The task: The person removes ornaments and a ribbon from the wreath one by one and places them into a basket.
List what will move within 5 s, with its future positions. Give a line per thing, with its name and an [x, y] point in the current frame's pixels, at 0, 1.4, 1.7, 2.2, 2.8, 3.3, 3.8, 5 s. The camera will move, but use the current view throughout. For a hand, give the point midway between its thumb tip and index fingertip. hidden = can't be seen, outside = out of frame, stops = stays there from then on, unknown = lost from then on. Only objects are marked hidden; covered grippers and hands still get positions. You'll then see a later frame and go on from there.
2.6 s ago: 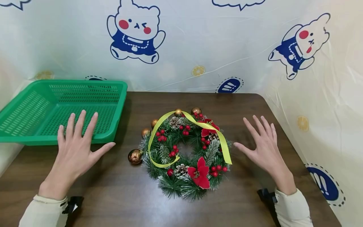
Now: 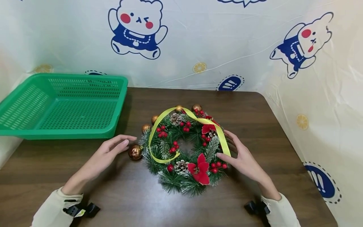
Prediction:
shiny bronze ball ornament: [135, 153] [134, 151] [134, 151] [133, 149] [133, 150] [133, 148] [129, 145] [113, 129]
left hand: [125, 141] [131, 150] [130, 149] [128, 146] [127, 147] [125, 146] [120, 144] [104, 129]

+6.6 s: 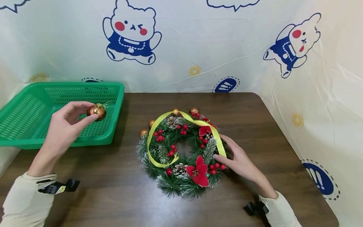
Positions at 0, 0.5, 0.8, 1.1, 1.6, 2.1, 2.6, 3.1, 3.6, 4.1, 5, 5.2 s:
shiny bronze ball ornament: [97, 112] [92, 109] [92, 110] [90, 111] [85, 112] [86, 113] [102, 126] stops
left hand: [88, 112] [85, 108] [84, 109] [83, 109] [79, 110] [80, 111] [80, 110] [81, 109] [85, 108] [94, 109] [113, 116] [118, 118]

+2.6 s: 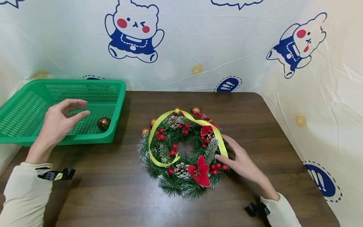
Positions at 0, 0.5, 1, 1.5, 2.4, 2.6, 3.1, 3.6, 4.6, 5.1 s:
left hand: [81, 108] [82, 106] [86, 106] [96, 107] [115, 115] [119, 116] [130, 123] [139, 129] [140, 127] [141, 131]

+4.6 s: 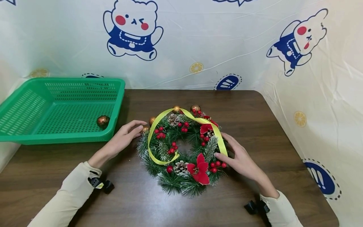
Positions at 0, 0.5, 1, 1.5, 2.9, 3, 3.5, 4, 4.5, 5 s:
glittery gold ball ornament: [145, 131] [142, 130] [141, 129] [140, 128] [133, 120] [131, 119] [123, 115] [115, 110] [107, 106] [99, 104]
left hand: [139, 125] [141, 130] [139, 129] [139, 128] [132, 120] [131, 119] [123, 114] [114, 109] [105, 106] [98, 103]

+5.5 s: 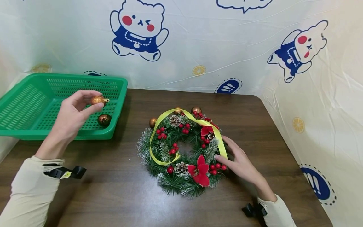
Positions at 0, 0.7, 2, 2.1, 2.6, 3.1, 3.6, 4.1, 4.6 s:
glittery gold ball ornament: [98, 101] [85, 99] hidden hidden [30, 128] stops
left hand: [96, 99] [84, 97] [80, 97] [80, 97] [83, 97] [89, 98] [96, 99] [106, 103] [116, 102]

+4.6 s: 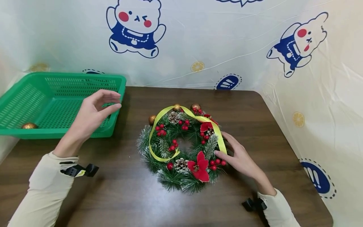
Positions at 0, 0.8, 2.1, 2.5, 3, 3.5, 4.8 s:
small matte gold ball ornament: [153, 120] [153, 120] [153, 120] [152, 119] [153, 119] [152, 118] [151, 112]
left hand: [114, 100] [129, 102] [147, 113] [148, 114] [148, 114] [149, 117] [148, 111]

